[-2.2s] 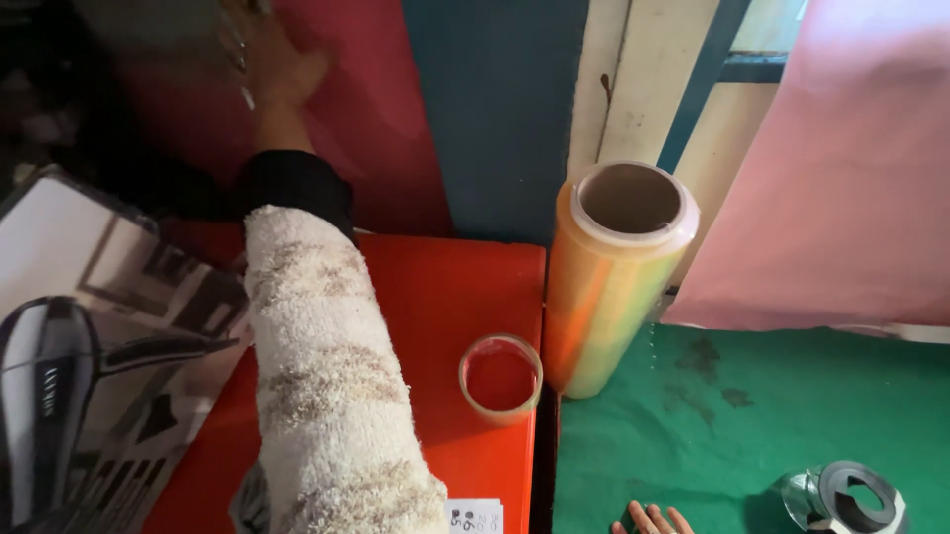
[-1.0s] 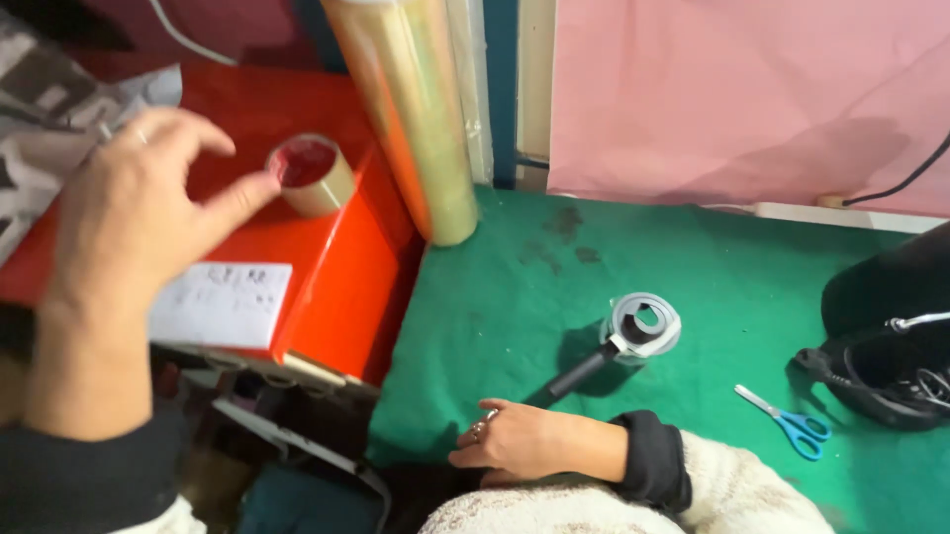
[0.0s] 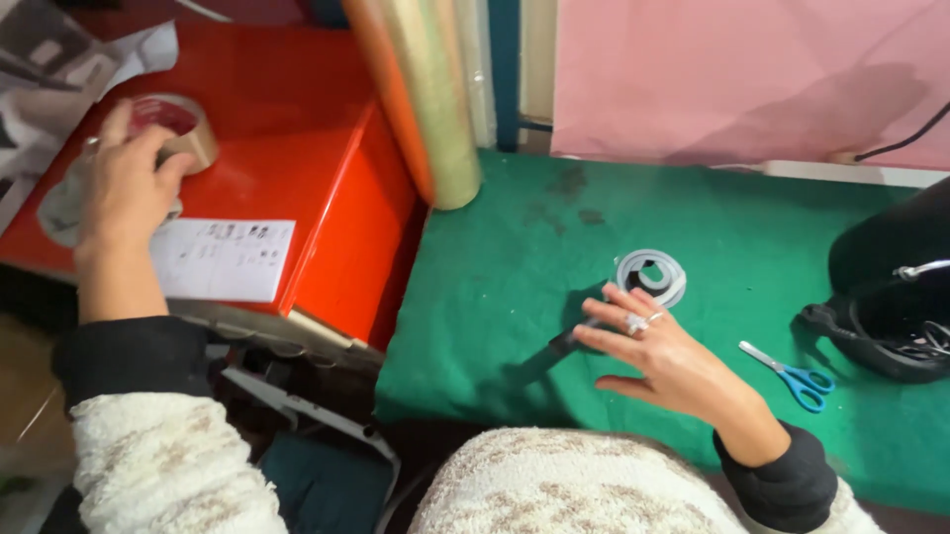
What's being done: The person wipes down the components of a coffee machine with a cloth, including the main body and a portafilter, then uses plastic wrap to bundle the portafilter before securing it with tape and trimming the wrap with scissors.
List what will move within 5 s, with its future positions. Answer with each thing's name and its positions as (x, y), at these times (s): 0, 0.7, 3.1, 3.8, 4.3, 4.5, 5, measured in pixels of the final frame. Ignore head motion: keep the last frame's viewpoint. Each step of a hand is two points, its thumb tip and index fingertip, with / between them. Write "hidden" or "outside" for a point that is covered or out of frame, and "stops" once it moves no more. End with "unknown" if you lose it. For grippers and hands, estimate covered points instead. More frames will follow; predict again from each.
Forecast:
roll of tan packing tape: (174, 133) hidden (144, 115) hidden hidden hidden hidden
large roll of plastic wrap: (423, 82) (423, 82) (482, 86) (595, 204) (561, 215) (563, 212) (548, 210)
left hand: (187, 165)/(169, 142) (262, 162)/(230, 141) (429, 224)/(428, 217) (401, 210)/(417, 184) (436, 205)/(428, 188) (456, 215)/(426, 190) (451, 251)/(420, 233)
right hand: (603, 386)/(580, 330) (647, 346)/(671, 237) (473, 47)/outside (776, 147)/(767, 151) (699, 183)/(689, 189) (700, 185)/(692, 190) (673, 240)/(703, 221)

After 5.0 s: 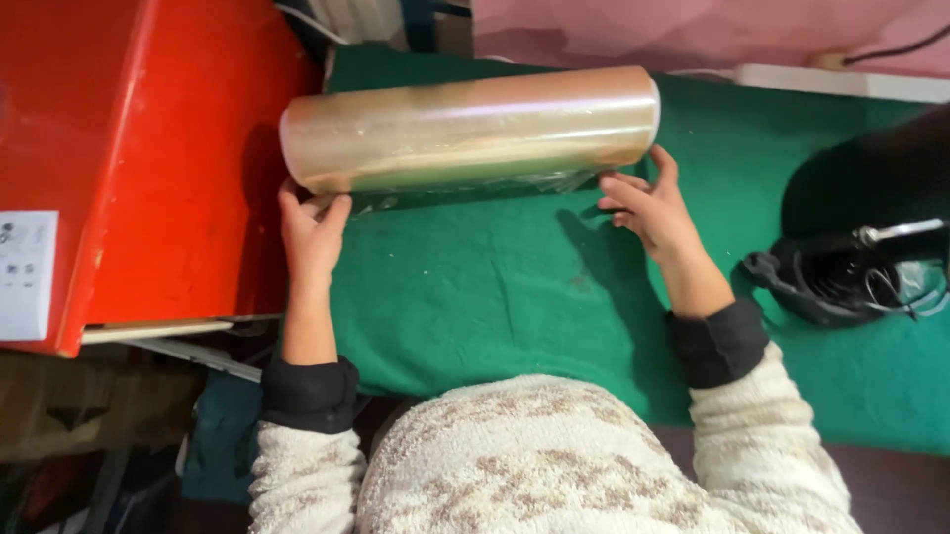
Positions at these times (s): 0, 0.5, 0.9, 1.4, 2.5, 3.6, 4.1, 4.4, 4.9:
large roll of plastic wrap: (469, 131) (471, 131) (476, 131) (481, 108) (466, 77) (491, 99) (460, 118) (462, 92) (454, 73)
left hand: (345, 199)/(301, 175) (353, 202)/(310, 171) (341, 204)/(306, 171) (332, 191)/(300, 157) (297, 324)/(281, 303) (327, 354)/(310, 349) (471, 320)/(434, 259) stops
right hand: (615, 183)/(653, 149) (602, 177)/(646, 139) (609, 192)/(632, 150) (630, 188)/(656, 140) (668, 325)/(688, 246) (620, 390)/(618, 361) (461, 217)/(441, 137) (453, 167)/(444, 81) (455, 102)/(452, 44)

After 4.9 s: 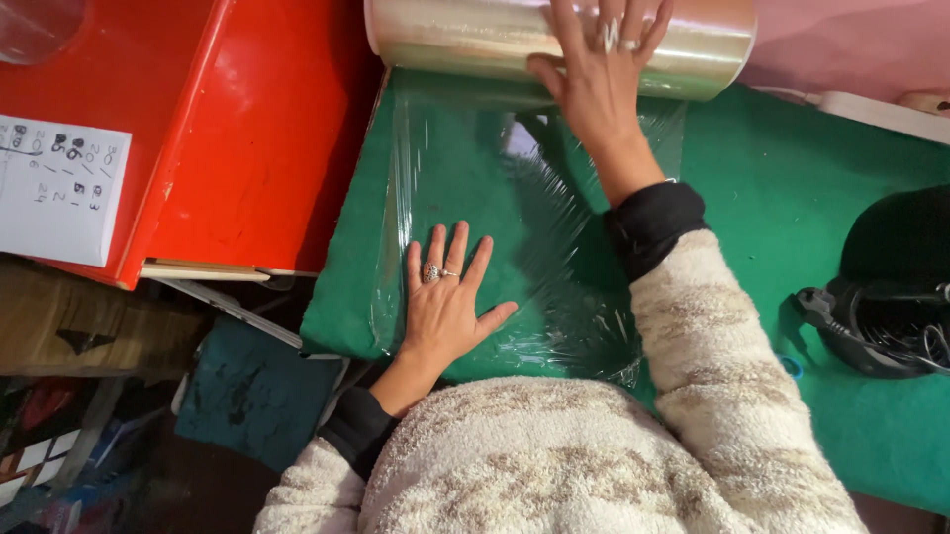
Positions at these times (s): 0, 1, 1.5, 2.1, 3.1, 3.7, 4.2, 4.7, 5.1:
small glass carafe with black handle: (33, 24) (33, 24) (33, 24) outside (510, 234) (511, 225) (497, 247) stops
large roll of plastic wrap: (560, 36) (550, 58) stops
left hand: (512, 306)/(485, 239) (434, 315)/(390, 257) (348, 329)/(320, 291) outside (496, 267)/(509, 233) (445, 286)/(435, 248) (439, 302)/(429, 266) stops
right hand: (536, 68)/(550, 3) (510, 197)/(519, 124) (529, 168)/(562, 86) (532, 160)/(571, 84) (578, 322)/(509, 179) (534, 279)/(517, 174) (519, 294)/(495, 199) stops

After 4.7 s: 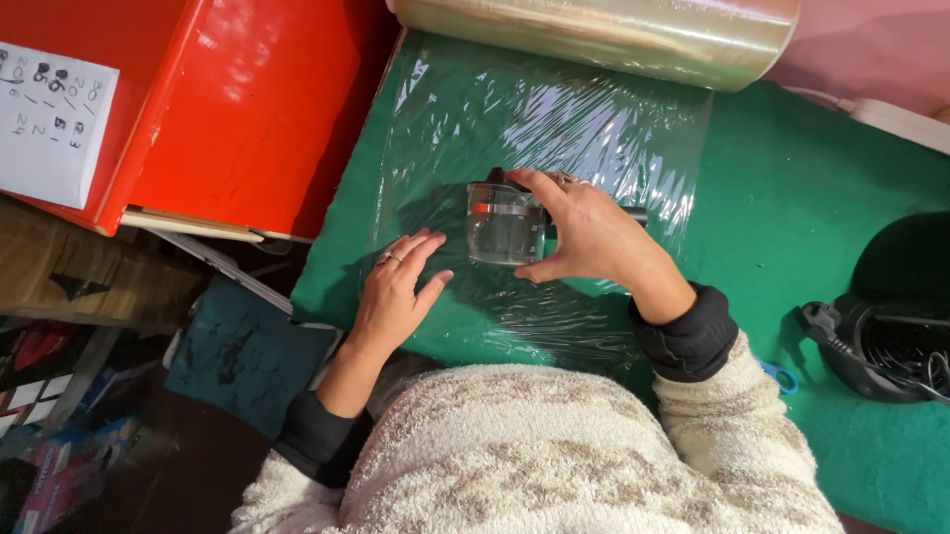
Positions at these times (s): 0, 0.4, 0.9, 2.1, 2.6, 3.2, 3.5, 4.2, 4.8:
small glass carafe with black handle: (506, 223) (507, 219) (511, 209) (519, 199) stops
left hand: (448, 275)/(439, 237) (449, 276)/(441, 239) (446, 277)/(440, 241) (399, 327)/(404, 309) (398, 319)/(402, 313) (406, 277)/(397, 271) (420, 215)/(411, 208) (401, 322)/(398, 312) (408, 324)/(407, 315)
right hand: (524, 271)/(508, 174) (524, 271)/(509, 171) (525, 265)/(515, 163) (612, 371)/(603, 350) (616, 365)/(605, 347) (656, 313)/(658, 305) (682, 256)/(687, 249) (631, 366)/(636, 357) (585, 244)/(588, 185)

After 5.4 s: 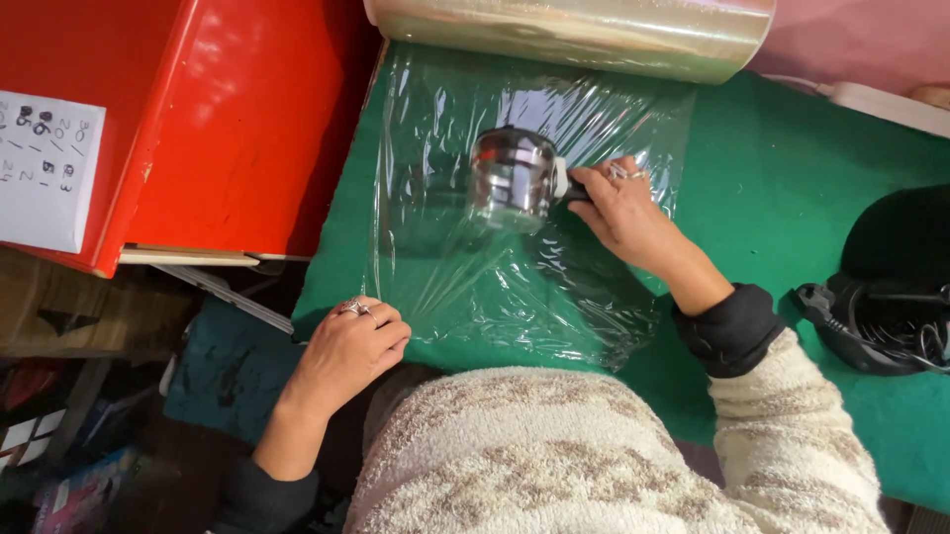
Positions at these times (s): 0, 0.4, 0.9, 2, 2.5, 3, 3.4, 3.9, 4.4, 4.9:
small glass carafe with black handle: (514, 178) (500, 176) (497, 176) stops
left hand: (401, 342)/(400, 334) (401, 344)/(402, 338) (402, 331)/(400, 326) (394, 275)/(397, 267) (412, 143)/(408, 140) (414, 130)/(407, 131) (403, 120)/(392, 122) (500, 234)/(490, 174) (502, 247)/(468, 159) (490, 256)/(458, 119)
right hand: (572, 209)/(570, 175) (564, 200)/(560, 166) (594, 365)/(594, 337) (675, 321)/(672, 313) (691, 183)/(688, 182) (658, 177)/(663, 178) (672, 172)/(679, 161) (531, 259)/(508, 187) (512, 259)/(493, 184) (499, 255)/(531, 142)

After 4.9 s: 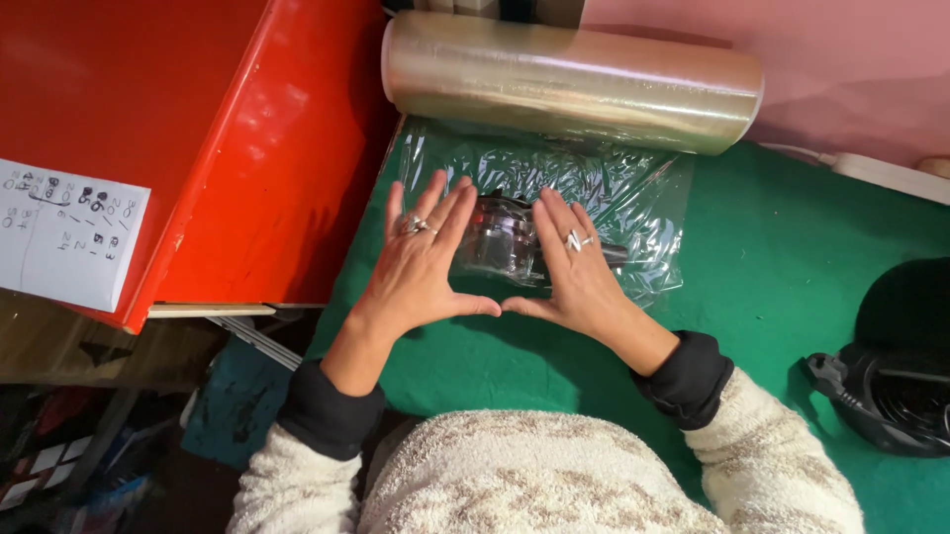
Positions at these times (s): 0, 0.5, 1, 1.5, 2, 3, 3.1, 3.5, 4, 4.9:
large roll of plastic wrap: (572, 83) (572, 83) (572, 83) (572, 83) (567, 94) (569, 67) (568, 65) (563, 55) (568, 68) (568, 68)
blue-handled scissors: (766, 407) (766, 407) (766, 407) (766, 407) (766, 407) (766, 407) (766, 407) (758, 389) (766, 402) (747, 200)
left hand: (496, 311)/(467, 186) (487, 287)/(489, 190) (492, 288)/(483, 196) (493, 291)/(483, 199) (485, 258)/(479, 165) (505, 116)/(489, 56) (505, 116)/(489, 52) (504, 109)/(485, 43) (512, 152)/(489, 61) (682, 232)/(675, 218)
right hand: (505, 309)/(535, 207) (504, 295)/(535, 191) (505, 291)/(529, 197) (506, 291)/(527, 201) (565, 209)/(591, 132) (692, 215)/(696, 169) (711, 301)/(720, 263) (755, 418)/(760, 383) (782, 425)/(784, 394) (738, 213)/(750, 204)

